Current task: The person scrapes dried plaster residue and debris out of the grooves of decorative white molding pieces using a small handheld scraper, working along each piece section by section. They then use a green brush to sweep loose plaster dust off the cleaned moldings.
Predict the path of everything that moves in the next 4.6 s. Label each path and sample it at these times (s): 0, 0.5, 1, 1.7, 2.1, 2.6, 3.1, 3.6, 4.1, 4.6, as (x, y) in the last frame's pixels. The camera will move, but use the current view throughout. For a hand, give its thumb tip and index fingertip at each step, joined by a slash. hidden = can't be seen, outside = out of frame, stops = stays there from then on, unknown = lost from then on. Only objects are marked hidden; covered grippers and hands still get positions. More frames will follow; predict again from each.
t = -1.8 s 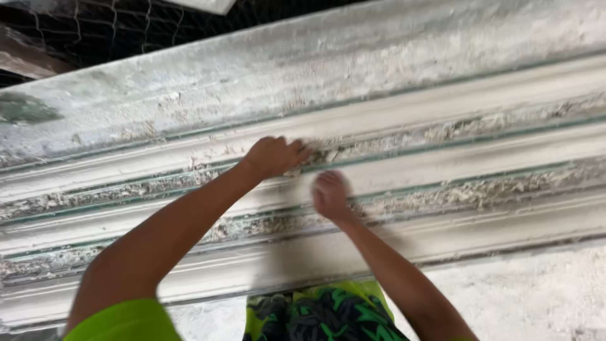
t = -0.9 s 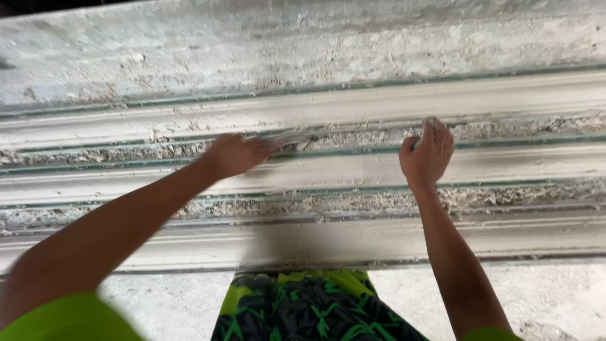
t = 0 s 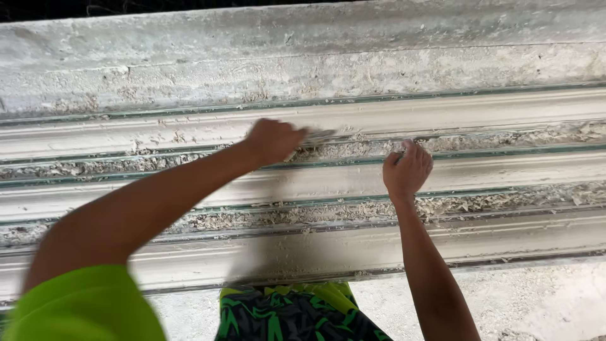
small metal scraper: (314, 134) (351, 132) (204, 155) (207, 143) (200, 145) (256, 153) (248, 145) (337, 140) (390, 132) (303, 151)
left hand: (293, 143)/(300, 132) (339, 138)/(341, 130) (194, 169)/(192, 151) (202, 154)/(198, 136) (199, 155)/(196, 138) (248, 164)/(247, 156) (228, 155)/(235, 142) (314, 153)/(327, 139) (365, 146)/(375, 133) (300, 154)/(305, 141)
right hand: (399, 152)/(405, 142) (400, 150)/(404, 142) (400, 145)/(406, 131) (395, 143)/(400, 126) (373, 143)/(384, 123) (386, 153)/(396, 131) (391, 157)/(401, 137) (392, 158)/(400, 137) (377, 159)/(381, 152) (492, 150)/(501, 137)

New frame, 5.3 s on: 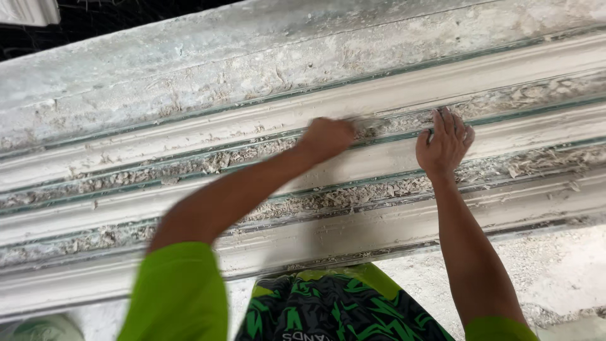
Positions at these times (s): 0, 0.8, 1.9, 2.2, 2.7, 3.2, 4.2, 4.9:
small metal scraper: (361, 128) (401, 118) (321, 121) (401, 108) (416, 104) (411, 103) (416, 105) (453, 100)
left hand: (326, 137)/(331, 133) (379, 124)/(380, 124) (301, 131)/(313, 119) (378, 116)/(384, 112) (390, 106)/(404, 101) (390, 107)/(398, 98) (393, 113)/(402, 103) (426, 110)/(437, 102)
right hand: (426, 127)/(437, 108) (430, 126)/(441, 106) (429, 129)/(439, 110) (429, 131)/(440, 113) (415, 137)/(427, 120) (525, 104)/(536, 81) (514, 109)/(526, 87) (516, 110)/(526, 89)

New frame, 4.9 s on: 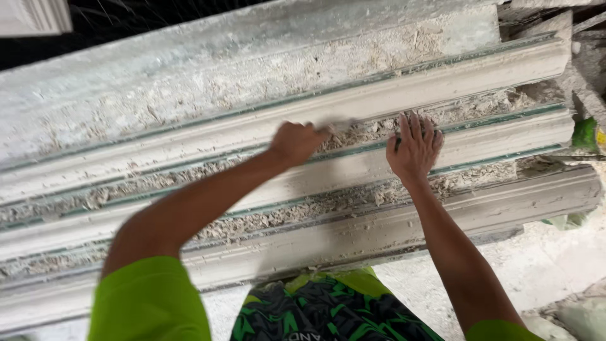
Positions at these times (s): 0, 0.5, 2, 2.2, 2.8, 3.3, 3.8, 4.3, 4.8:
small metal scraper: (333, 128) (316, 131) (334, 128) (327, 132) (325, 154) (305, 145) (346, 132) (485, 104) (478, 96)
long white molding with green edges: (194, 143) (194, 143) (194, 143) (194, 143) (235, 130) (234, 121) (279, 112) stops
left hand: (308, 138)/(321, 129) (288, 145)/(304, 132) (312, 147)/(327, 128) (308, 150)/(325, 130) (315, 171)/(313, 157) (288, 160)/(305, 147) (326, 142)/(347, 135) (468, 110)/(481, 101) (467, 106)/(467, 109)
right hand: (395, 135)/(404, 116) (395, 139)/(406, 118) (408, 131)/(414, 121) (405, 131)/(410, 119) (543, 36)/(544, 48) (538, 42)/(533, 53) (548, 94)/(548, 91) (556, 99)/(550, 96) (556, 101)/(551, 95)

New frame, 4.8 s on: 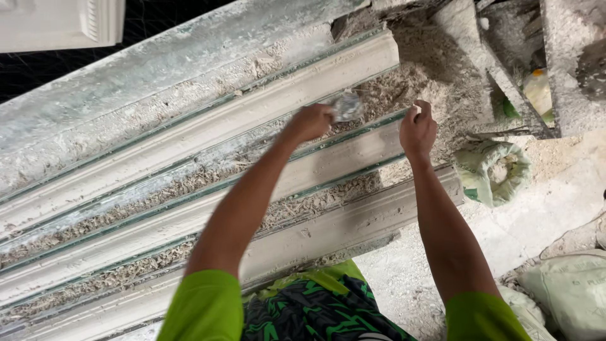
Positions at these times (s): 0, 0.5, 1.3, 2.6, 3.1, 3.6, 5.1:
small metal scraper: (342, 108) (353, 109) (217, 157) (252, 144) (220, 152) (207, 246) outside
long white molding with green edges: (175, 144) (175, 144) (175, 144) (153, 155) (132, 173) outside outside
left hand: (332, 120)/(337, 122) (331, 125)/(342, 113) (218, 172)/(222, 165) (261, 158)/(256, 142) (234, 162)/(214, 150) (229, 237)/(204, 233) outside
right hand: (415, 102)/(417, 95) (415, 105)/(419, 96) (417, 105)/(413, 98) (407, 44)/(407, 50) (401, 53)/(416, 51) (334, 140)/(337, 130) outside

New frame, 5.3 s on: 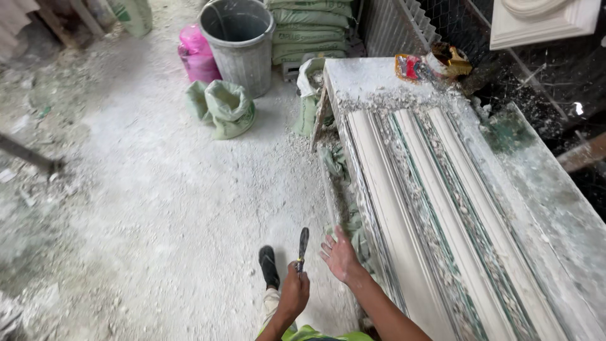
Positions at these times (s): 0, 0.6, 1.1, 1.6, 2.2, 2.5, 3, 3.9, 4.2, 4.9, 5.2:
small metal scraper: (303, 248) (325, 144) (374, 132) (420, 79) stops
green hand brush: hidden hidden hidden outside outside outside (472, 201) (440, 174) (417, 138) (432, 204) (430, 147)
left hand: (305, 271)/(300, 259) (315, 158)/(314, 153) (364, 146)/(363, 137) (408, 88)/(408, 83) (457, 99)/(467, 94) (453, 111)/(464, 107) (447, 148)/(455, 143) (441, 144)/(434, 148) (432, 129)/(437, 125) (436, 185)/(446, 179) (432, 135)/(445, 126)
right hand: (340, 224)/(333, 223) (376, 190)/(366, 197) (400, 176)/(395, 175) (449, 183)/(431, 185) outside outside (522, 177)/(520, 176) (442, 219)/(442, 223) (450, 235)/(450, 237) (464, 216)/(479, 224) (461, 223)/(472, 233)

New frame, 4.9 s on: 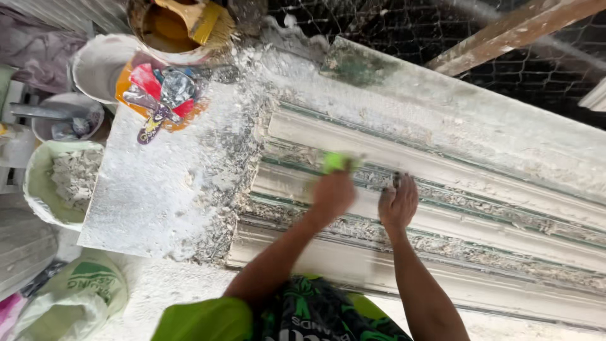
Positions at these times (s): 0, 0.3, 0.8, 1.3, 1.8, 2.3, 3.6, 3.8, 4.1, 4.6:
green hand brush: (339, 164) (282, 133) (327, 167) (350, 188) (376, 205) (372, 206) (284, 100) (390, 127) (264, 93) (401, 116)
left hand: (340, 176)/(335, 154) (286, 155)/(282, 129) (321, 167)/(315, 142) (341, 192)/(337, 167) (367, 197)/(364, 178) (366, 202)/(365, 180) (314, 98)/(310, 82) (389, 126)/(395, 111) (304, 101)/(291, 104) (418, 119)/(409, 118)

